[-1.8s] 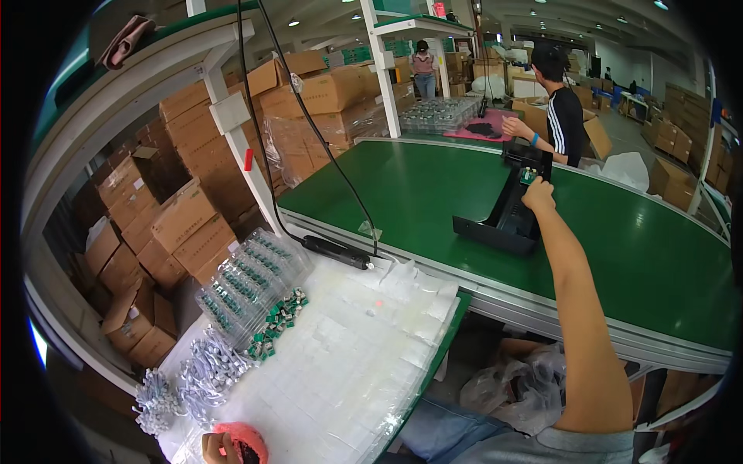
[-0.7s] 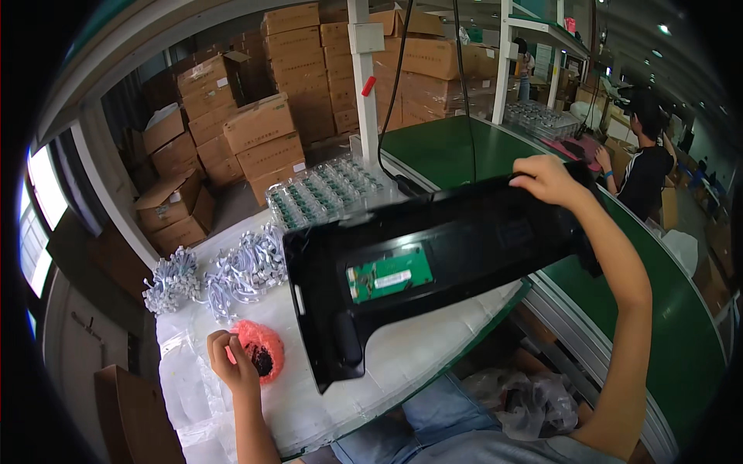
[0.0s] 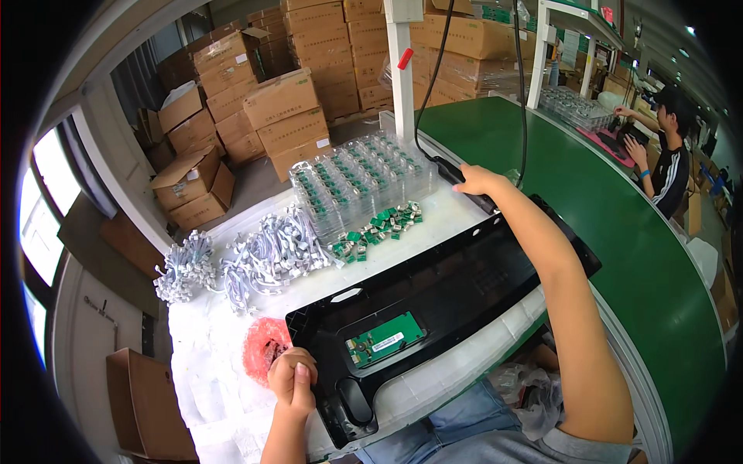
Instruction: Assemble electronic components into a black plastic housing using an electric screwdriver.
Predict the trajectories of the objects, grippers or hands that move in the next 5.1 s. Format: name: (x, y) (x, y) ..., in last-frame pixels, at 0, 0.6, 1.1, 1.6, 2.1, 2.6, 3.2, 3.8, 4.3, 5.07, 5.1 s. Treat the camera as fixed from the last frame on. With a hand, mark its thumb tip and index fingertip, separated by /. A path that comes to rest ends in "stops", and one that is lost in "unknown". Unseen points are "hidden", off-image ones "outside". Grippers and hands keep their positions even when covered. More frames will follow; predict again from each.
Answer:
black electric screwdriver: (462, 182) (471, 129) (479, 199) (464, 200) (454, 202) (516, 173) (530, 178) (422, 264) (349, 249) (335, 257) (333, 257)
small green circuit board: hidden hidden hidden hidden hidden hidden (339, 250) (359, 328) hidden hidden hidden
left hand: (302, 363)/(307, 369) (307, 357)/(304, 365) (388, 330)/(379, 327) (390, 327)/(382, 324) (389, 331)/(385, 327) (338, 256)/(331, 254) (324, 248)/(321, 244) (348, 324)/(348, 322) (346, 330)/(349, 306) (349, 323)/(353, 317) (349, 323)/(353, 317)
right hand: (453, 188)/(461, 171) (469, 92)/(457, 98) (506, 157)/(471, 131) (486, 155)/(459, 148) (457, 164)/(441, 160) (531, 136)/(509, 132) (566, 136)/(536, 120) (415, 193)/(407, 171) (315, 262)/(338, 224) (308, 278)/(328, 241) (307, 280)/(327, 242)

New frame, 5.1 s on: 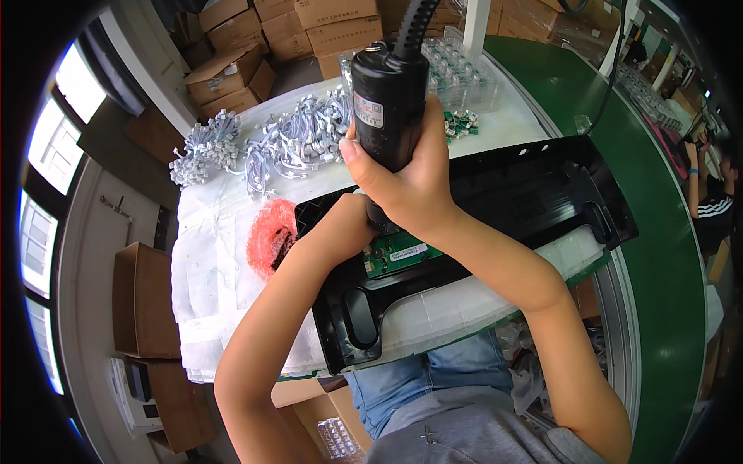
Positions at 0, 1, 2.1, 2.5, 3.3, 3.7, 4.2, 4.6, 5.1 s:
black electric screwdriver: (388, 122) (482, 89) (523, 130) stops
short white connector cable: hidden hidden hidden hidden (332, 166) (344, 213) (344, 223) (354, 216) (351, 215)
left hand: (376, 223)/(383, 217) (376, 227)/(378, 219) (402, 230)/(388, 230) (397, 206)/(382, 209) (316, 180)/(328, 190) (312, 233)/(316, 229) (341, 215)/(344, 208) (348, 217)/(349, 199) (346, 221)/(344, 213)
right hand: (346, 150)/(381, 109) (483, 46)/(499, 42) (338, 105)/(338, 96) (344, 83)/(348, 79) (343, 186)/(339, 169) (384, 198)/(371, 193) (352, 232)/(355, 228) (349, 259)/(357, 246) (357, 259)/(360, 247)

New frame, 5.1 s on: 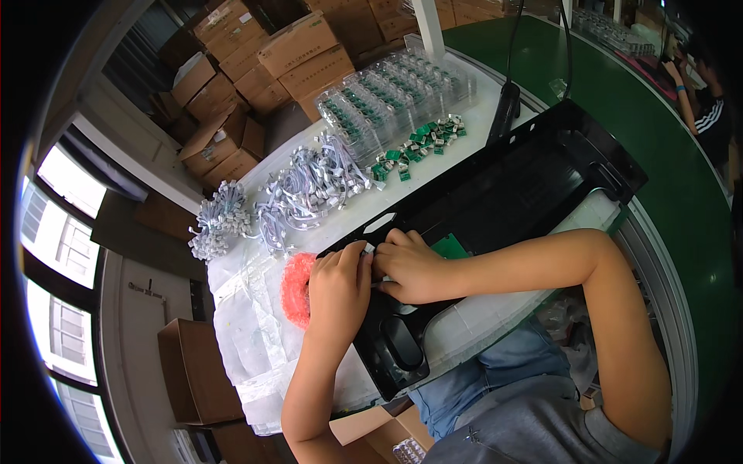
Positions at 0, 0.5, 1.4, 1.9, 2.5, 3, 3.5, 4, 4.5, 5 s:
black plastic housing: (482, 218) (482, 218) (482, 218) (482, 218) (684, 119) (725, 235) (731, 290) hidden hidden hidden
small green circuit board: (406, 250) (406, 250) (406, 250) (406, 250) (639, 16) hidden hidden hidden hidden hidden
short white connector cable: (369, 249) (372, 258) (373, 264) (373, 268) outside hidden hidden hidden hidden hidden
left hand: (366, 257)/(362, 250) (370, 258)/(363, 257) (386, 251)/(383, 246) (387, 254)/(379, 254) (361, 295)/(331, 234) (304, 258)/(293, 249) (284, 274)/(279, 268) (320, 296)/(315, 280) (319, 295)/(318, 282) (314, 303)/(314, 301)
right hand: (386, 288)/(387, 275) (382, 269)/(381, 250) (381, 156)/(396, 168) (422, 170)/(442, 159) (660, 67)/(665, 70) (735, 269)/(731, 267) unknown

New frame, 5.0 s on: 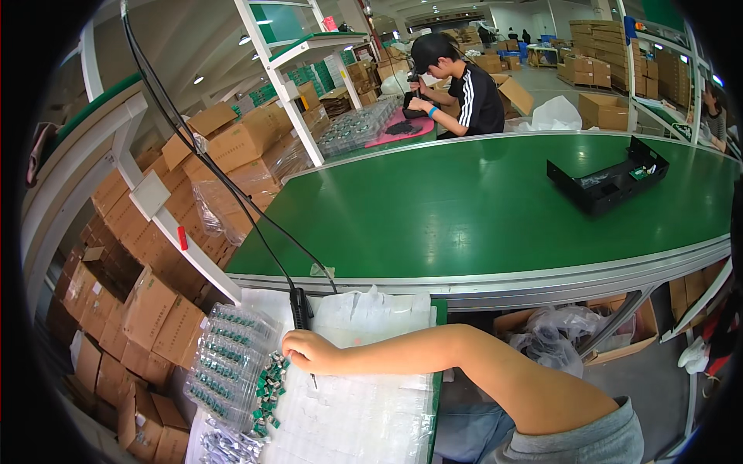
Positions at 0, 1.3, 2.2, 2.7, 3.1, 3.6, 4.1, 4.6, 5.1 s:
black electric screwdriver: (301, 319) (301, 319) (301, 319) (301, 319) (301, 319) (303, 328) (296, 323) (291, 312) (289, 309)
right hand: (294, 354)/(290, 353) (296, 347)/(294, 349) (299, 348)/(298, 351) (303, 350)/(299, 354) (303, 348)/(300, 353) (302, 355)/(304, 322) (306, 340)/(310, 309) (305, 326)/(312, 300) (298, 316)/(305, 298)

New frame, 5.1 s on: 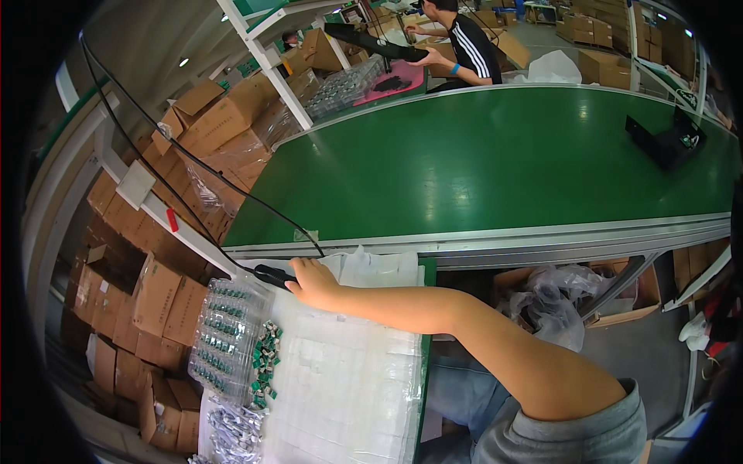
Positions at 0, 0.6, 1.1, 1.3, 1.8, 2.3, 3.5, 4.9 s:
black plastic housing: (377, 44) (377, 44) (420, 154) (408, 147) (278, 130) (345, 396) (357, 385) (357, 385)
black electric screwdriver: (279, 277) (286, 282) (286, 282) (286, 282) (286, 282) (286, 282) (192, 341) (195, 398)
left hand: outside outside outside outside outside outside (311, 457)/outside (317, 453)/(316, 460)
right hand: (288, 283)/(294, 265) (382, 149)/(384, 137) (442, 138)/(449, 138) (444, 132)/(444, 132) (329, 93)/(333, 89) (328, 342)/(324, 336) (175, 309)/(182, 299) (186, 376)/(190, 366)

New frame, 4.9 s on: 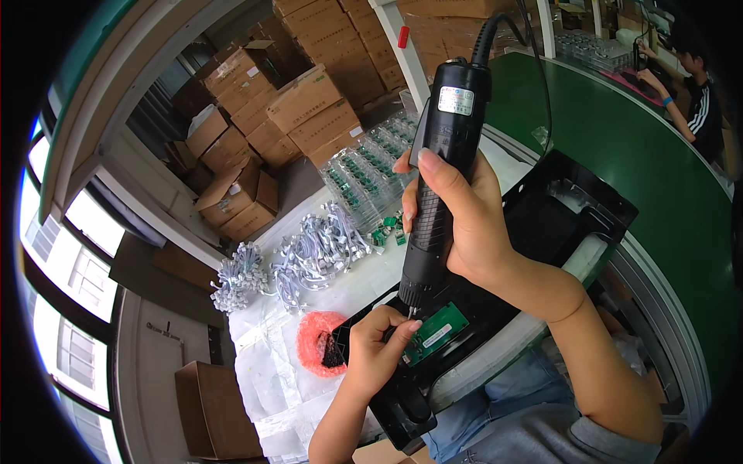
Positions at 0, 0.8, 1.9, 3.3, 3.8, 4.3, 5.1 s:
black electric screwdriver: (441, 186) (584, 114) (410, 224) (368, 270) (357, 269) (354, 280) (487, 177)
small green circuit board: hidden (403, 228) (409, 310) hidden hidden hidden (422, 317)
left hand: (415, 324)/(406, 329) (399, 234)/(400, 229) (403, 310)/(402, 313) (405, 311)/(409, 304) (401, 310)/(401, 294) (401, 310)/(403, 292) (424, 320)/(413, 318)
right hand: (428, 157)/(419, 152) (614, 74)/(591, 68) (396, 202)/(397, 172) (359, 295)/(359, 273) (353, 301)/(346, 261) (350, 304)/(339, 270) (476, 137)/(478, 141)

